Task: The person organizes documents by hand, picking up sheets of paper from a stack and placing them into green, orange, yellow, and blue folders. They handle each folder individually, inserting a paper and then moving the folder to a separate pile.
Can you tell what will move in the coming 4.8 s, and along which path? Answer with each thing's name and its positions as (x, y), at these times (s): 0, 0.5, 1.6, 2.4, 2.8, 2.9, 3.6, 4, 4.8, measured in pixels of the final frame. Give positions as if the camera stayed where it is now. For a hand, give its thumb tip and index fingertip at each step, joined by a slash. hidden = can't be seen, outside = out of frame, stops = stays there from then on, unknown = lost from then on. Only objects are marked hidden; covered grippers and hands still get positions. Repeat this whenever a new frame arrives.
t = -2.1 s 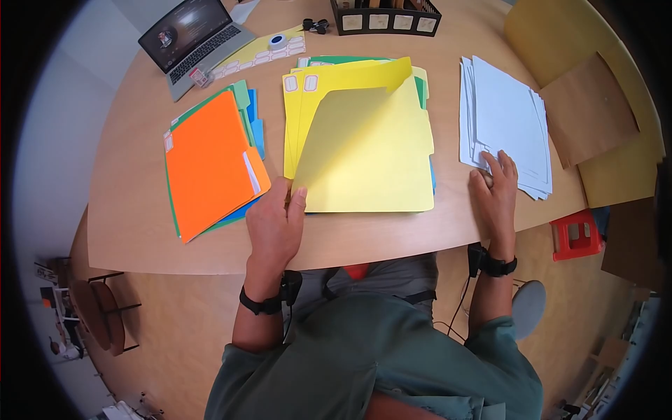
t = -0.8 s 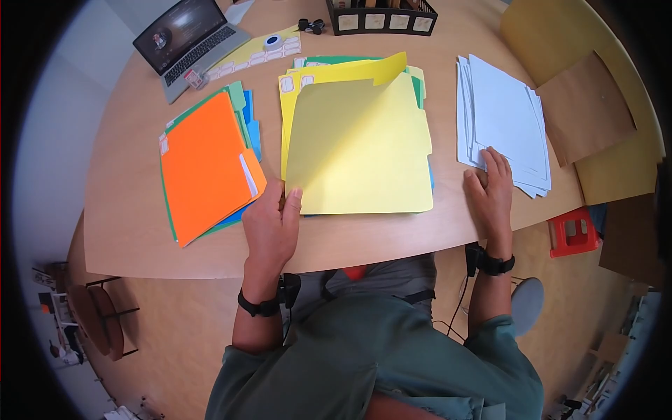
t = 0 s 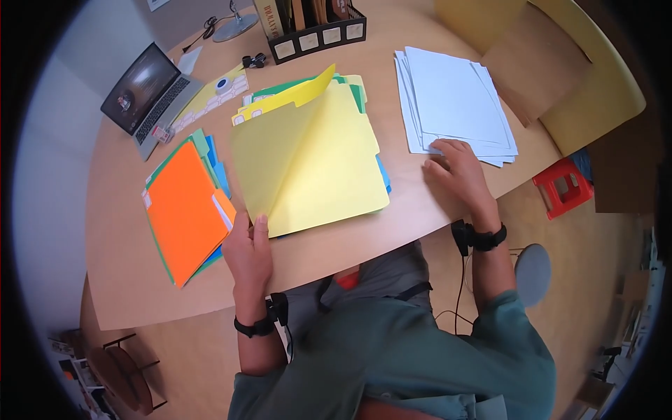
yellow file folder: (313, 160) (311, 158) (259, 164) (251, 166) (311, 155) (313, 156) (315, 146) (285, 169) (193, 207)
white paper sheet: (452, 98) (449, 96) (326, 137) (301, 155) hidden hidden hidden hidden hidden
left hand: (261, 216)/(253, 229) (260, 215)/(253, 229) (253, 227)/(248, 219) (256, 229)/(253, 221) (268, 238)/(269, 224) (272, 237)/(270, 223) (272, 239)/(261, 219) (249, 250)/(247, 232) (165, 267)/(159, 256)
right hand: (433, 162)/(437, 143) (438, 128)/(439, 110) (320, 192)/(313, 187) (294, 217)/(295, 199) (383, 162)/(386, 158) (382, 168)/(386, 163) (380, 184)/(373, 175) (358, 204)/(349, 192) (390, 194)/(385, 181)

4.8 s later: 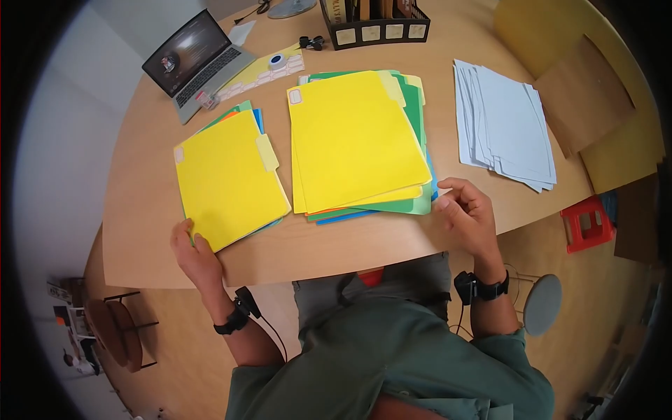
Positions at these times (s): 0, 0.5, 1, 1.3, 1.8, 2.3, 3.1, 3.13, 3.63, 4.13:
left hand: (191, 234)/(187, 222) (280, 232)/(278, 222) (302, 236)/(299, 222) (303, 235)/(297, 214) (301, 235)/(295, 212) (303, 233)/(296, 211) (306, 233)/(300, 221) stops
right hand: (440, 200)/(437, 186) (435, 201)/(435, 187) (432, 206)/(432, 194) (431, 207)/(431, 194) (431, 207)/(430, 197) stops

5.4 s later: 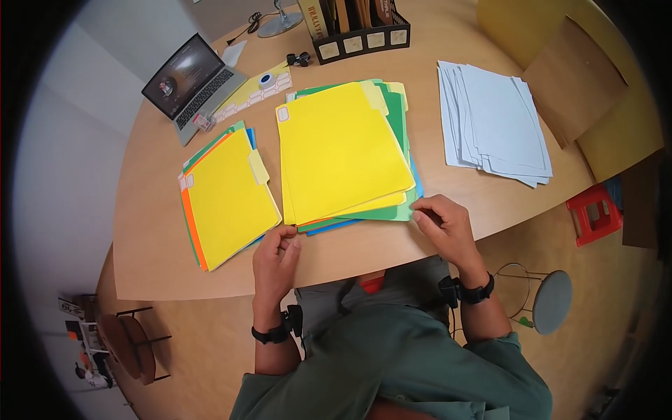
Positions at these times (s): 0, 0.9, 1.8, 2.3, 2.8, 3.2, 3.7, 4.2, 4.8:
yellow file folder: (343, 152) (343, 152) (343, 152) (343, 152) (338, 148) (334, 146) (320, 174) (323, 165) (318, 180)
left hand: (296, 243)/(292, 232) (295, 241)/(292, 234) (293, 239)/(292, 236) (309, 227)/(297, 204) (323, 218)/(305, 189) (322, 217)/(300, 191) (278, 232)/(278, 236) (281, 248)/(282, 233) (283, 243)/(288, 246)

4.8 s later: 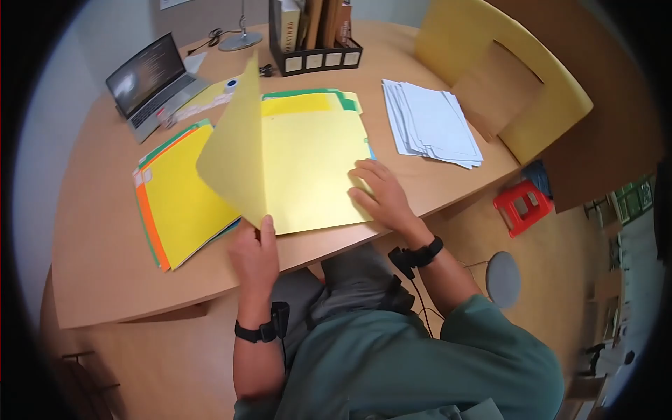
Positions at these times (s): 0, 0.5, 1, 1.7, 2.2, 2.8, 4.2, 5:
yellow file folder: (289, 168) (290, 170) (286, 172) (274, 171) (262, 172) (264, 170) (187, 174) (183, 194)
yellow file folder: (297, 103) (297, 103) (297, 103) (297, 103) (297, 103) (297, 103) (297, 103) (315, 141)
white paper sheet: (439, 123) (439, 123) (435, 116) (336, 131) (314, 161) (314, 167) hidden hidden
left hand: (269, 216)/(268, 225) (262, 217)/(263, 229) (257, 217)/(262, 236) (260, 219)/(264, 235) (260, 217)/(265, 239) (269, 217)/(263, 216) (149, 234)/(153, 229) (312, 191)/(291, 156)
right hand: (353, 192)/(355, 174) (428, 145)/(427, 121) (432, 141)/(427, 127) (351, 184)/(333, 162) (301, 212)/(292, 200) (370, 185)/(375, 171) (375, 195)/(374, 182) (369, 197)/(371, 174)

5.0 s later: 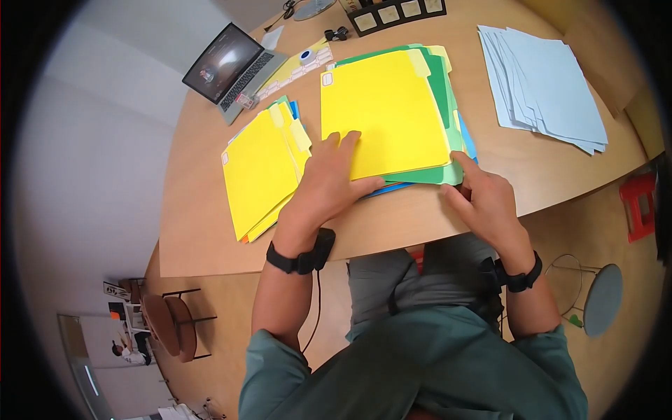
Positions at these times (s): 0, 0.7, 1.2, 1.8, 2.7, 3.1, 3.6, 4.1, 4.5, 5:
yellow file folder: (382, 115) (384, 117) (366, 128) (362, 136) (320, 144) (298, 146) (300, 147) (295, 146) (342, 116) (371, 138)
white paper sheet: (552, 88) (552, 88) (552, 88) (554, 79) (393, 113) (368, 123) (370, 125) (361, 137) (361, 137) hidden
left hand: (376, 178)/(354, 136) (340, 147)/(335, 142) (310, 187)/(320, 186) (307, 190)/(317, 184) (309, 191)/(318, 186) (309, 191)/(317, 192) (307, 191)/(313, 181) (309, 190)/(313, 181) (317, 200)/(317, 178) (325, 195)/(319, 182)
right hand: (448, 188)/(455, 156) (446, 188)/(452, 162) (466, 184)/(469, 169) (557, 120)/(558, 113) (365, 160)/(366, 155) (333, 173)/(336, 169) (338, 186)/(338, 179) (407, 165)/(410, 144) (447, 157)/(447, 135) (446, 173)/(446, 156)

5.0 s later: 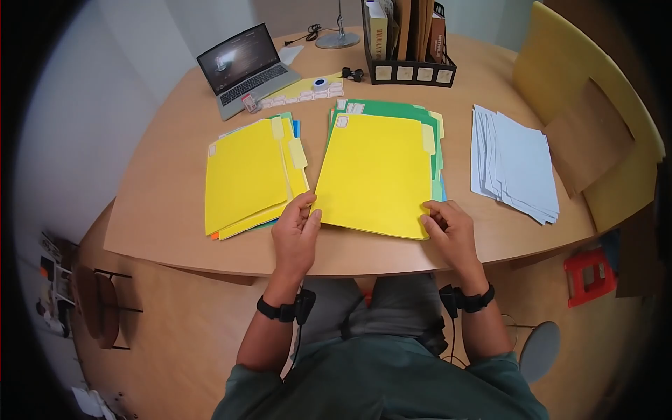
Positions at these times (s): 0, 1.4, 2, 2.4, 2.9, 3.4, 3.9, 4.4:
yellow file folder: (375, 175) (272, 174) stops
left hand: (316, 214)/(313, 200) (225, 209)/(217, 193) (332, 230)/(329, 202) (331, 224)/(327, 203) unknown

